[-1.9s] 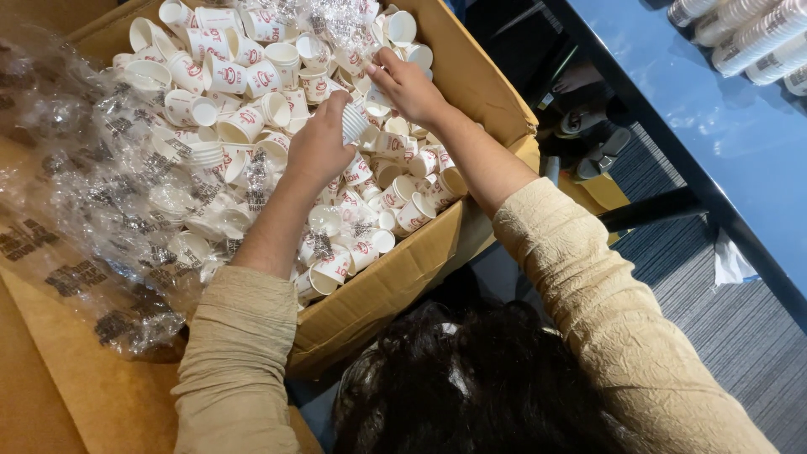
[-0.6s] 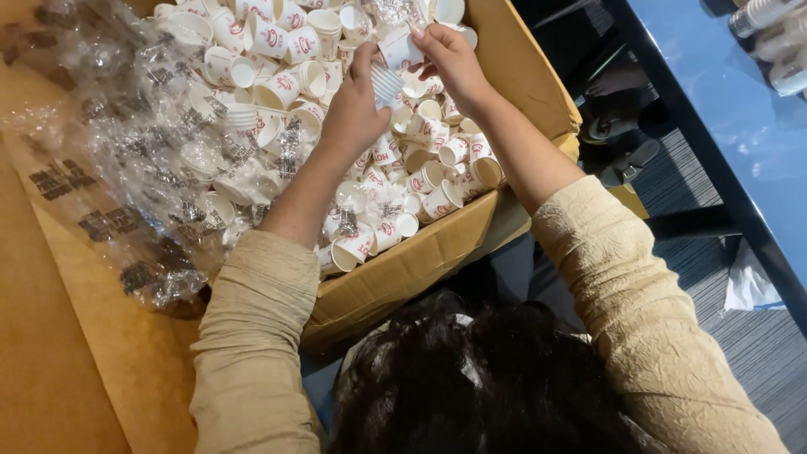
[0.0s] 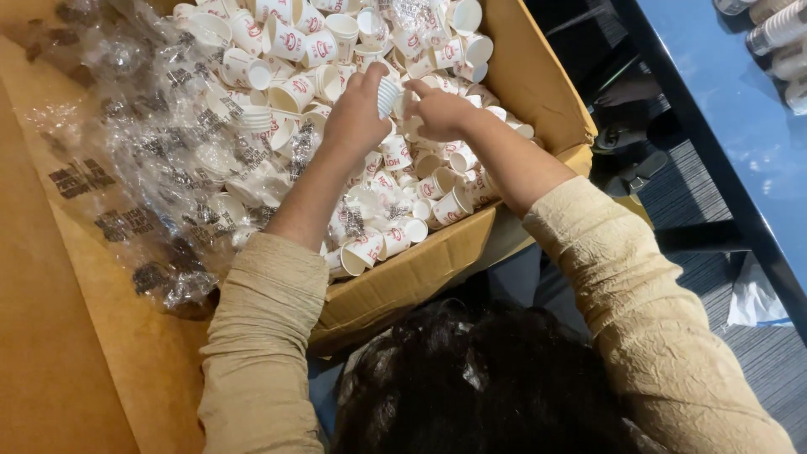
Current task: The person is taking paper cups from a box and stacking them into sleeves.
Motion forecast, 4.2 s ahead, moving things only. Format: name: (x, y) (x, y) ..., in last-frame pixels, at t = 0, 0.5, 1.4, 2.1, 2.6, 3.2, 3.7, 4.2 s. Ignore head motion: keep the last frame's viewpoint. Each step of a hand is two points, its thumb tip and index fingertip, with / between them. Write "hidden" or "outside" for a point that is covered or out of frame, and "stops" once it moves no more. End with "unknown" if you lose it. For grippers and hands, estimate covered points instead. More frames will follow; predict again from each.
stack of white paper cups: (386, 97) (395, 94) (402, 101) (341, 64) (311, 74) (342, 66) (360, 77) (379, 76)
left hand: (381, 125)/(383, 71) (399, 125)/(393, 39) (398, 131)/(398, 64) (344, 97)/(335, 40) (317, 109)/(317, 47) (349, 98)/(339, 30) (356, 109)/(350, 46) (372, 113)/(378, 31)
right hand: (424, 132)/(407, 120) (411, 75)/(410, 72) (448, 58)/(436, 55) (406, 95)/(394, 80) (358, 90)/(341, 81) (380, 67)/(373, 49) (390, 58)/(407, 54) (407, 82)/(414, 64)

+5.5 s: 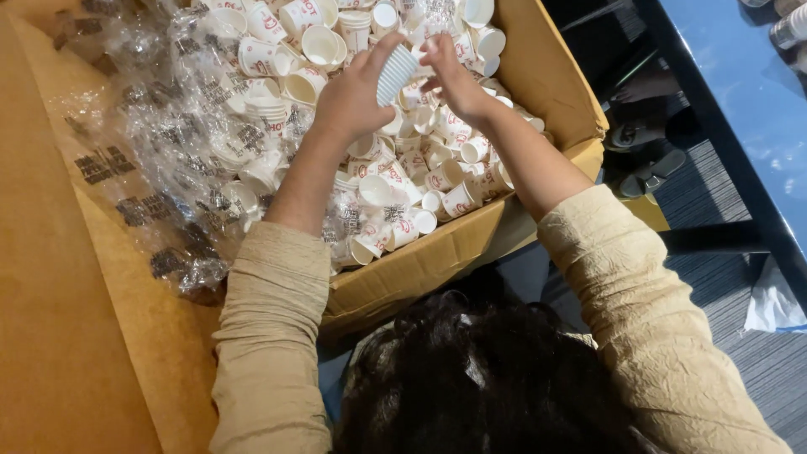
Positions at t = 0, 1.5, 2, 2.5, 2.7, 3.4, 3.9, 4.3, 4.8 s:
stack of white paper cups: (393, 76) (400, 83) (414, 89) (396, 85) (397, 80) (394, 70) (408, 88) (411, 90) (394, 87)
left hand: (384, 112)/(397, 36) (404, 115)/(404, 27) (423, 127)/(421, 34) (407, 69)/(394, 13) (372, 48)/(388, 8) (407, 82)/(383, 9) (419, 107)/(415, 30) (419, 114)/(416, 36) (385, 57)/(390, 25)
right hand: (424, 58)/(413, 66) (457, 143)/(436, 137) (462, 3)/(449, 1) (428, 40)/(413, 26) (385, 111)/(428, 6) (473, 110)/(469, 105) (487, 127)/(470, 109) (457, 60)/(464, 45) (406, 73)/(413, 36)

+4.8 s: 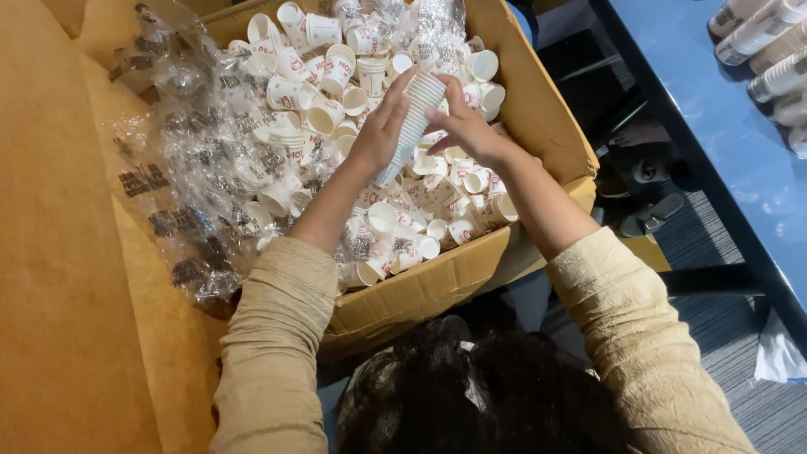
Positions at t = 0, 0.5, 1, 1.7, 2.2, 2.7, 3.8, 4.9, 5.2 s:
stack of white paper cups: (412, 122) (415, 113) (430, 104) (445, 94) (501, 59) (515, 45) (547, 39) (521, 60) (503, 58)
clear plastic sleeve: (372, 23) (372, 23) (372, 23) outside (422, 48) (432, 55) (435, 33) (444, 61) (444, 50)
left hand: (406, 96)/(411, 68) (382, 81)/(399, 67) (406, 74)/(402, 67) (367, 38)/outside (384, 61)/(395, 52) (395, 114)/(412, 80) (433, 71)/(425, 82) (421, 96)/(424, 94) (431, 102)/(435, 88)
right hand: (425, 110)/(431, 78) (405, 157)/(444, 54) (410, 143)/(464, 47) (433, 142)/(465, 45) (464, 76)/(561, 30) (511, 54)/(570, 41) (537, 50)/(610, 42) (522, 87)/(582, 12) (481, 81)/(578, 19)

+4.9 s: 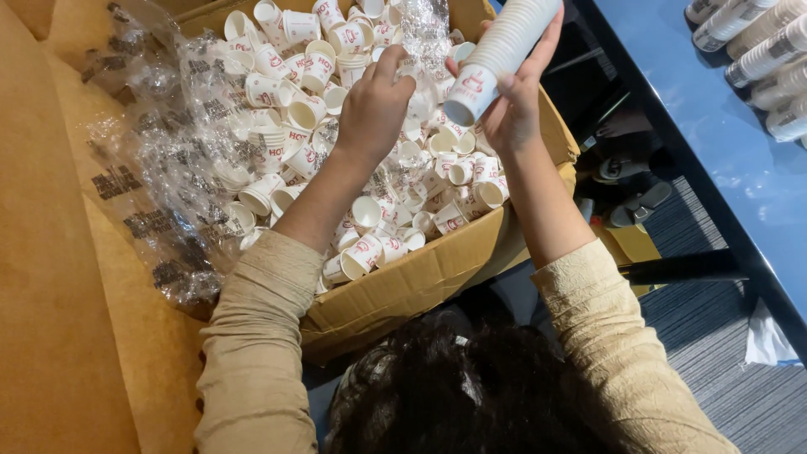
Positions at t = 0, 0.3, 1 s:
stack of white paper cups: (502, 53) (484, 52) (467, 59)
clear plastic sleeve: (424, 57) (423, 45) (406, 131)
left hand: (404, 93)/(407, 91) (414, 99)/(418, 85) (412, 84)/(412, 60)
right hand: (503, 81)/(561, 3) (463, 76)/(557, 10) (430, 102)/(530, 20)

